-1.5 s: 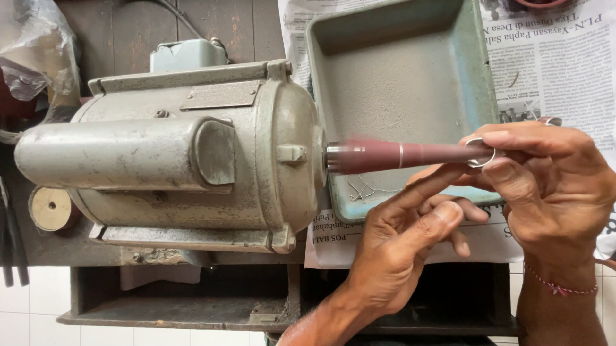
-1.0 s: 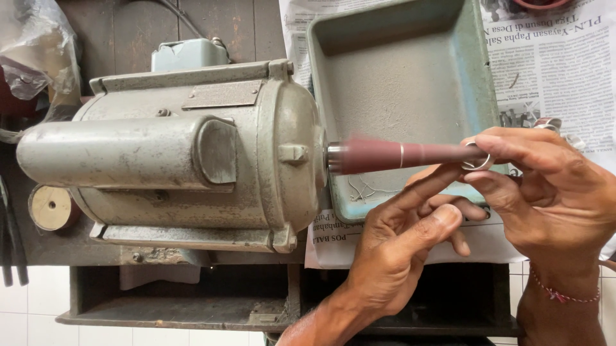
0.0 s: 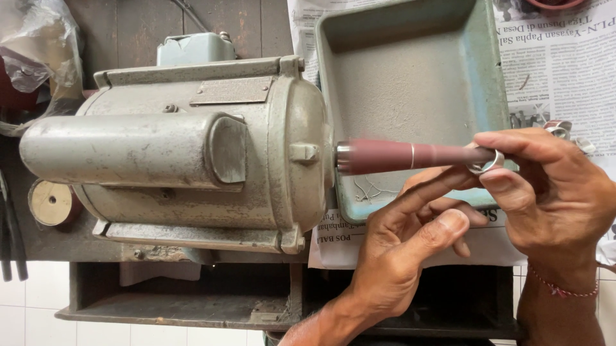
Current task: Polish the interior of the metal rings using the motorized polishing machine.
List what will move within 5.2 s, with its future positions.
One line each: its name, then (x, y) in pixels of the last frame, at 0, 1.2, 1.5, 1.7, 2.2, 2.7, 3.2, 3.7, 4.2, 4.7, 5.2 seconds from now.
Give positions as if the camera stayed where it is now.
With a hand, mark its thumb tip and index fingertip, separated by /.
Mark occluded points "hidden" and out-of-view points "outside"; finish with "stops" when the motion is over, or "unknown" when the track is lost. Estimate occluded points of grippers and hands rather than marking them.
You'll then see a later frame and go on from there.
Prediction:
silver metal ring: (486, 159) (490, 158) (492, 155) (489, 156) (497, 157) (500, 157) (500, 155) (496, 155) (496, 152) (516, 161) (508, 195)
left hand: (460, 218)/(473, 176) (463, 215)/(471, 167) (466, 216)/(472, 165) (467, 214)/(472, 163) (467, 214)/(474, 171) (464, 214)/(473, 177) (465, 213)/(473, 182) (465, 216)/(473, 184) (466, 215)/(473, 188) (470, 218)/(478, 193) (496, 227)/(509, 201)
right hand: (490, 164)/(492, 139) (482, 168)/(506, 166) (477, 166)/(508, 165) (474, 164)/(504, 154) (481, 156)/(517, 156) (486, 163)/(513, 162) (481, 163)/(526, 168) (480, 157)/(514, 162) (482, 148)/(513, 168) (488, 158)/(512, 168) (495, 196)/(511, 217)

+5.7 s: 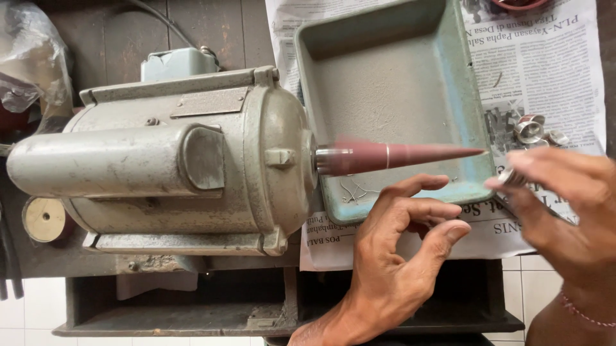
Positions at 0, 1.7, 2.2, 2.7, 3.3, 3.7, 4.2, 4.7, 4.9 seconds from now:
silver metal ring: hidden hidden (533, 146) (481, 156) (452, 158) (451, 158) (446, 161) stops
left hand: (461, 224)/(456, 212) (471, 250)/(474, 243) (480, 250)/(481, 242) (475, 239)/(475, 237) (475, 239)/(473, 238) (476, 239)/(475, 237) (473, 239)/(471, 237) (474, 238)/(468, 237) (473, 237)/(465, 236)
right hand: (503, 189)/(527, 158) outside (515, 165)/(547, 132) (470, 165)/(493, 146) (441, 163)/(461, 146) (439, 159)/(462, 147) (434, 168)/(457, 147) (429, 171)/(452, 146) (428, 169)/(453, 149)

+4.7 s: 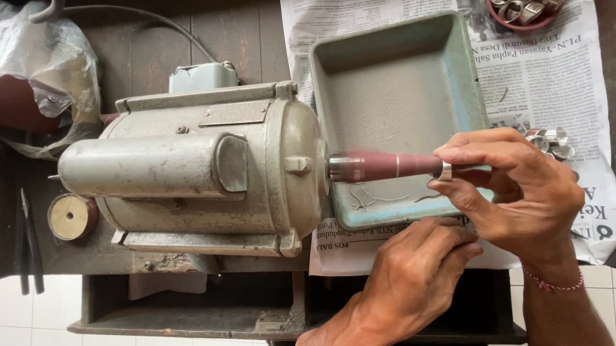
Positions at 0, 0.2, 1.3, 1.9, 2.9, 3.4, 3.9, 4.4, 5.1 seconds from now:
silver metal ring: (444, 168) (444, 169) (434, 168) (435, 168) (430, 167) (428, 165) (434, 166) stops
left hand: (475, 243)/(469, 242) (474, 243)/(467, 241) (472, 251)/(462, 249) (475, 254)/(457, 253) (473, 256)/(455, 260) stops
right hand: (432, 178)/(454, 154) (431, 176)/(455, 157) (430, 168)/(446, 166) (425, 166)/(437, 153) (430, 164)/(442, 167) (426, 163)/(440, 165) (422, 168)/(441, 170) (427, 165)/(444, 162) (427, 169)/(450, 154)

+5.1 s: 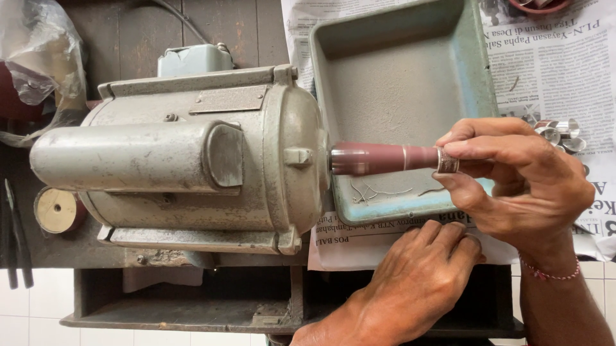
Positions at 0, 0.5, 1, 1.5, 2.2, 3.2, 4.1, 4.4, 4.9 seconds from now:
silver metal ring: (447, 161) (445, 162) (444, 162) (445, 164) (457, 164) (452, 163) (478, 159) (458, 159) (457, 162)
left hand: (478, 251)/(462, 258) (468, 250)/(462, 258) (480, 251)/(462, 257) (469, 248)/(461, 258) (452, 252)/(458, 263) (457, 255)/(462, 259) (455, 253)/(461, 259) (464, 256)/(464, 261) (461, 256)/(465, 259)
right hand: (436, 162)/(463, 147) (432, 163)/(460, 154) (441, 153)/(461, 162) (433, 160)/(455, 156) (443, 172)/(471, 151) (436, 183)/(468, 165) (465, 177)/(494, 160) (438, 169)/(472, 158) (437, 170)/(472, 153)

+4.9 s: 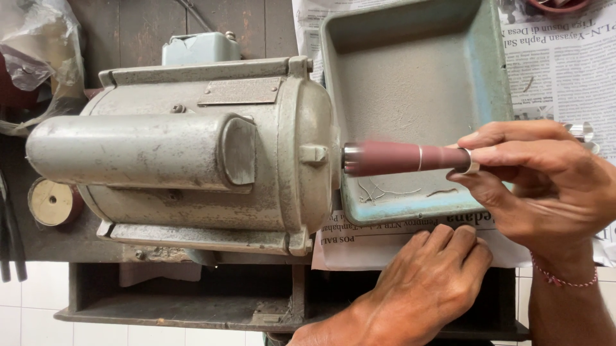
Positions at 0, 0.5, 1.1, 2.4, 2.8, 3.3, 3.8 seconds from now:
silver metal ring: (470, 161) (466, 162) (452, 162) (449, 160) (451, 159) (536, 160) (549, 162)
right hand: (449, 169)/(486, 152) (451, 173)/(475, 148) (437, 168)/(465, 148) (431, 170)/(455, 138) (438, 172)/(457, 137) (506, 171)/(559, 147) (534, 160)/(543, 165)

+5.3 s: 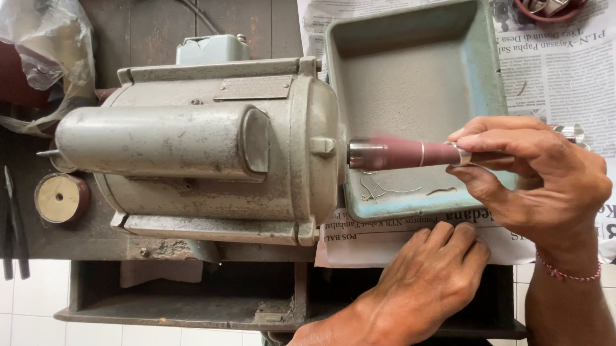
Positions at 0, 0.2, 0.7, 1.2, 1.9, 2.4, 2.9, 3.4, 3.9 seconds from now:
right hand: (450, 161)/(473, 140) (439, 161)/(465, 144) (440, 158)/(464, 145) (447, 161)/(464, 137) (452, 163)/(472, 146) (444, 161)/(461, 146) (447, 163)/(457, 139) (450, 160)/(462, 144) (439, 165)/(454, 139)

